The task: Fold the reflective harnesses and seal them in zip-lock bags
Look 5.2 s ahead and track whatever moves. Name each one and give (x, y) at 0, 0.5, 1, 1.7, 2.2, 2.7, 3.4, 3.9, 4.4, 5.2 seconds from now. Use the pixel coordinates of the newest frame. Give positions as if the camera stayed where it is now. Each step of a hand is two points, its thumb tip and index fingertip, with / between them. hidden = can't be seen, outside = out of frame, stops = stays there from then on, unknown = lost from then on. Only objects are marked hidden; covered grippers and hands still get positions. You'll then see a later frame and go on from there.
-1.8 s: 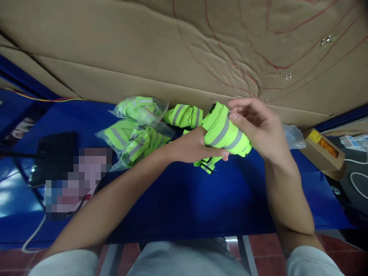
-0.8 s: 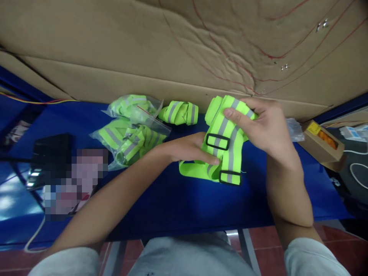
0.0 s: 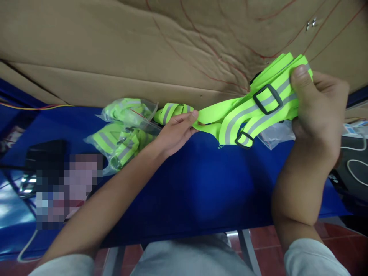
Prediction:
neon reflective harness: (262, 103) (257, 105) (238, 113) (216, 133) (200, 132) (211, 123) (218, 140) (209, 134) (204, 130) (177, 158)
left hand: (200, 112)/(205, 119) (201, 115)/(200, 109) (209, 130)/(207, 112) (218, 151)/(216, 145) (212, 142)/(210, 133) (220, 146)/(217, 132) (220, 165)/(229, 136) (204, 145)/(226, 130) (211, 140)/(206, 121) (180, 145)/(182, 146)
right hand: (289, 69)/(278, 84) (284, 68)/(281, 91) (245, 93)/(242, 100) (213, 110)/(212, 115) (196, 139)/(196, 113) (203, 115)/(212, 111) (207, 120)/(201, 125) (204, 117)/(196, 126) (207, 103)/(193, 125) (204, 129)/(196, 128)

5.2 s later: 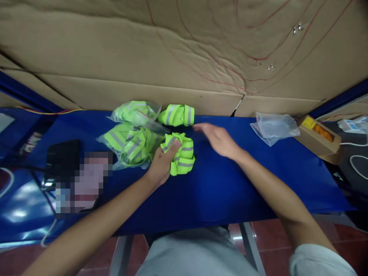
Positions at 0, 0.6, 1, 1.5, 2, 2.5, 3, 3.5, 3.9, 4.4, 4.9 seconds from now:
neon reflective harness: (179, 153) (195, 184) (192, 182) (190, 180) (193, 184) (191, 178) (192, 184) (193, 187) (191, 184) (182, 185) (185, 178)
clear zip-lock bag: (277, 126) (219, 128) (196, 143) (213, 138) (206, 142) (207, 145) (205, 140) (206, 144) (207, 149) (209, 151) (210, 140)
left hand: (181, 140)/(183, 143) (205, 178)/(202, 174) (204, 177)/(203, 166) (201, 174)/(199, 164) (206, 184)/(200, 157) (204, 183)/(196, 159) (204, 179)/(204, 174) (203, 195)/(205, 181) (204, 180)/(203, 181) (196, 183)/(189, 170) (199, 177)/(197, 168)
right hand: (203, 127)/(196, 127) (218, 147)/(219, 148) (209, 167)/(200, 162) (211, 164)/(206, 165) (208, 162)/(205, 160) (209, 162)/(202, 159) (213, 166)/(202, 158) (214, 180)/(205, 170) (210, 168)/(206, 161) (205, 174)/(205, 174) (208, 177)/(199, 172)

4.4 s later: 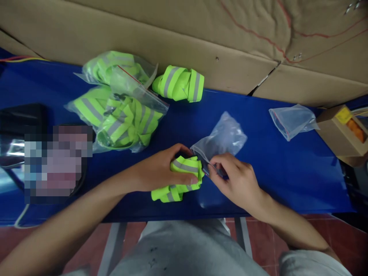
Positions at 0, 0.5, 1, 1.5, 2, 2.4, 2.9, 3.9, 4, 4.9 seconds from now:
neon reflective harness: (181, 177) (186, 171) (187, 163) (182, 154) (179, 149) (182, 150) (188, 143) (173, 138) (175, 135) (172, 128)
clear zip-lock bag: (221, 141) (227, 126) (217, 124) (207, 92) (176, 72) (165, 91) (159, 69) (122, 104) (128, 98) (183, 138)
left hand: (200, 179)/(191, 158) (204, 173)/(201, 158) (200, 154)/(187, 153) (181, 143)/(180, 139) (176, 144)/(175, 124) (153, 136)/(178, 131) (183, 144)/(183, 119) (183, 147)/(185, 132) (194, 159)/(193, 143) (189, 148)/(205, 155)
right hand: (211, 168)/(210, 167) (215, 173)/(205, 167) (206, 179)/(196, 173) (200, 175)/(205, 166) (165, 178)/(188, 143) (176, 163)/(191, 147) (186, 158)/(192, 141) (191, 156)/(199, 131) (191, 157)/(207, 134) unknown

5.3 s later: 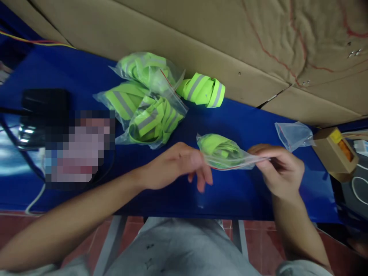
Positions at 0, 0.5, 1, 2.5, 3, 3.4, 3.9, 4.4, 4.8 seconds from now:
neon reflective harness: (220, 150) (219, 179) (208, 174) (209, 174) (210, 176) (210, 180) (210, 179) (211, 182) (211, 183)
clear zip-lock bag: (227, 153) (217, 177) (210, 170) (209, 170) (210, 174) (209, 178) (210, 177) (210, 181) (209, 183)
left hand: (208, 159)/(212, 182) (220, 174)/(222, 150) (215, 148)/(219, 156) (217, 162)/(220, 149) (218, 166)/(221, 153) (219, 171)/(221, 155) (219, 170)/(221, 154) (221, 173)/(223, 158) (221, 177)/(218, 150)
right hand: (251, 162)/(250, 158) (238, 154)/(233, 161) (235, 151)/(238, 159) (231, 155)/(233, 157) (228, 160)/(231, 161) (226, 163)/(229, 164) (226, 165)/(229, 165) (224, 168)/(225, 168) (223, 170)/(226, 172)

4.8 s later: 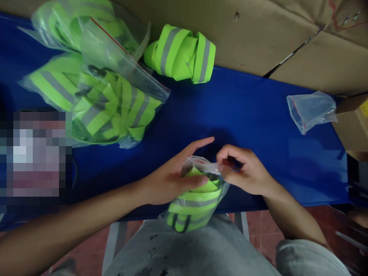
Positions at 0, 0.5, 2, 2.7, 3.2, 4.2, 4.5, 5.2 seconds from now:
neon reflective harness: (194, 202) (191, 209) (180, 208) (240, 108) (240, 108) (240, 95) (235, 92) (235, 92)
clear zip-lock bag: (196, 193) (195, 199) (190, 201) (242, 109) (242, 109) (250, 93) (241, 90) (241, 90)
neon reflective harness: (182, 54) (182, 54) (182, 54) (182, 54) (182, 54) (215, 43) (222, 149) (256, 164)
left hand: (214, 180)/(212, 141) (215, 184)/(214, 144) (217, 192)/(221, 153) (195, 155)/(203, 133) (201, 166)/(211, 162) (215, 64)/outside (214, 160)/(211, 129) (218, 153)/(225, 141)
right hand: (218, 167)/(221, 169) (214, 172)/(215, 172) (213, 166)/(212, 167) (285, 109)/(283, 108) (301, 108)/(311, 97) (232, 134)/(234, 113) (244, 141)/(219, 131) (289, 139)/(286, 142)

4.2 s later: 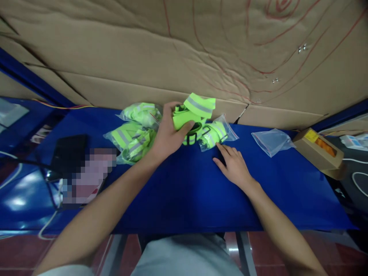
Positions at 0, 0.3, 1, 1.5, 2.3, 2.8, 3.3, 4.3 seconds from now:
neon reflective harness: (193, 117) (203, 164) (221, 169) (237, 161) (236, 157) (223, 161) (225, 155) (231, 154)
left hand: (193, 124)/(183, 107) (196, 167)/(197, 153) (199, 163)/(207, 160) (199, 178)/(207, 164) (186, 211)/(193, 199) (195, 203)/(210, 196) (187, 180)/(194, 171) (192, 178)/(194, 170)
right hand: (215, 158)/(216, 145) (214, 157)/(204, 155) (235, 152)/(241, 156) (280, 137)/(278, 137) (270, 135)/(270, 135) (213, 164)/(207, 150) (194, 194)/(194, 182) (198, 186)/(200, 180)

